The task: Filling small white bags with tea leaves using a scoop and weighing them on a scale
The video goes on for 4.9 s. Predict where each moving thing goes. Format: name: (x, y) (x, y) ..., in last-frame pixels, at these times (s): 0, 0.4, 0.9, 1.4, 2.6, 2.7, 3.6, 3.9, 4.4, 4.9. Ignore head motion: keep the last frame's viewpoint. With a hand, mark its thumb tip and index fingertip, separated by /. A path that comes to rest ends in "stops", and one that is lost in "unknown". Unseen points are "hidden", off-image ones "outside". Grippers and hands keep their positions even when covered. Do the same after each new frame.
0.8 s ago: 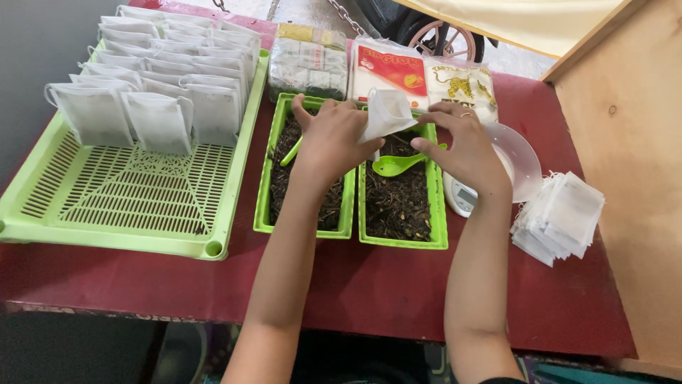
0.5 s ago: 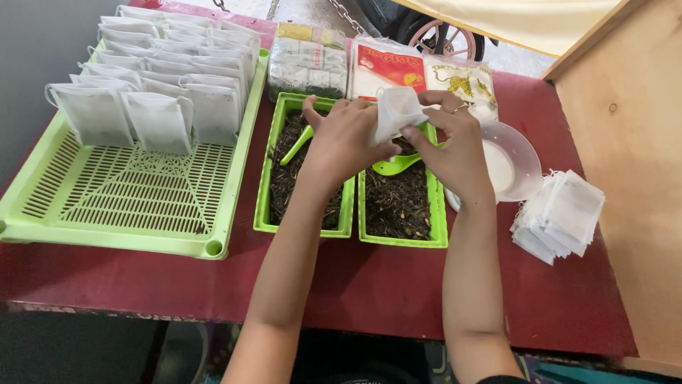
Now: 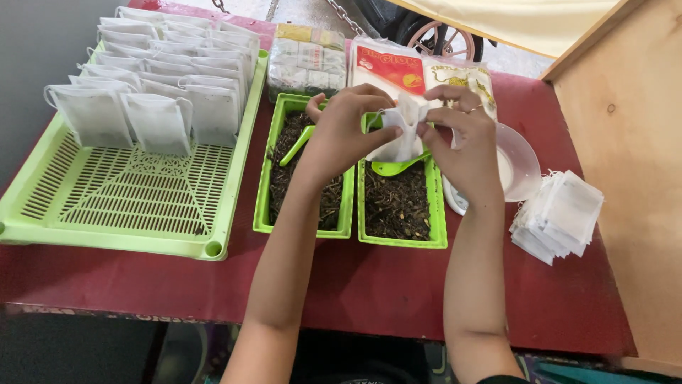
small white tea bag: (401, 130) (413, 112) (404, 98) (424, 85) (418, 137) (420, 134) (401, 143) (399, 142) (402, 147) (398, 138)
left hand: (402, 131)/(398, 120) (395, 128)/(387, 96) (400, 139)/(393, 125) (397, 135)/(392, 132) (398, 162)/(395, 153) (403, 156)/(396, 143) (392, 118)/(394, 111) (406, 131)/(403, 102) (415, 138)/(406, 128) (395, 117)/(378, 123)
right hand: (419, 125)/(423, 125) (442, 109)/(446, 114) (407, 154)/(411, 126) (406, 135)/(411, 122) (425, 124)/(426, 119) (427, 123)/(433, 119) (426, 128)/(409, 111) (412, 129)/(416, 120) (415, 124)/(411, 121) (428, 121)/(432, 121)

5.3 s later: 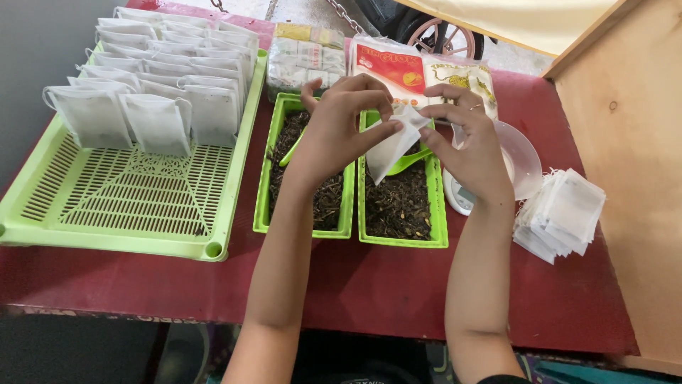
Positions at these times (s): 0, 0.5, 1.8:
small white tea bag: (392, 143) (407, 137) (383, 122)
left hand: (398, 127)/(389, 126) (424, 163)/(413, 96) (364, 153)/(349, 135)
right hand: (420, 132)/(421, 118) (429, 122)/(432, 113) (443, 147)/(443, 145)

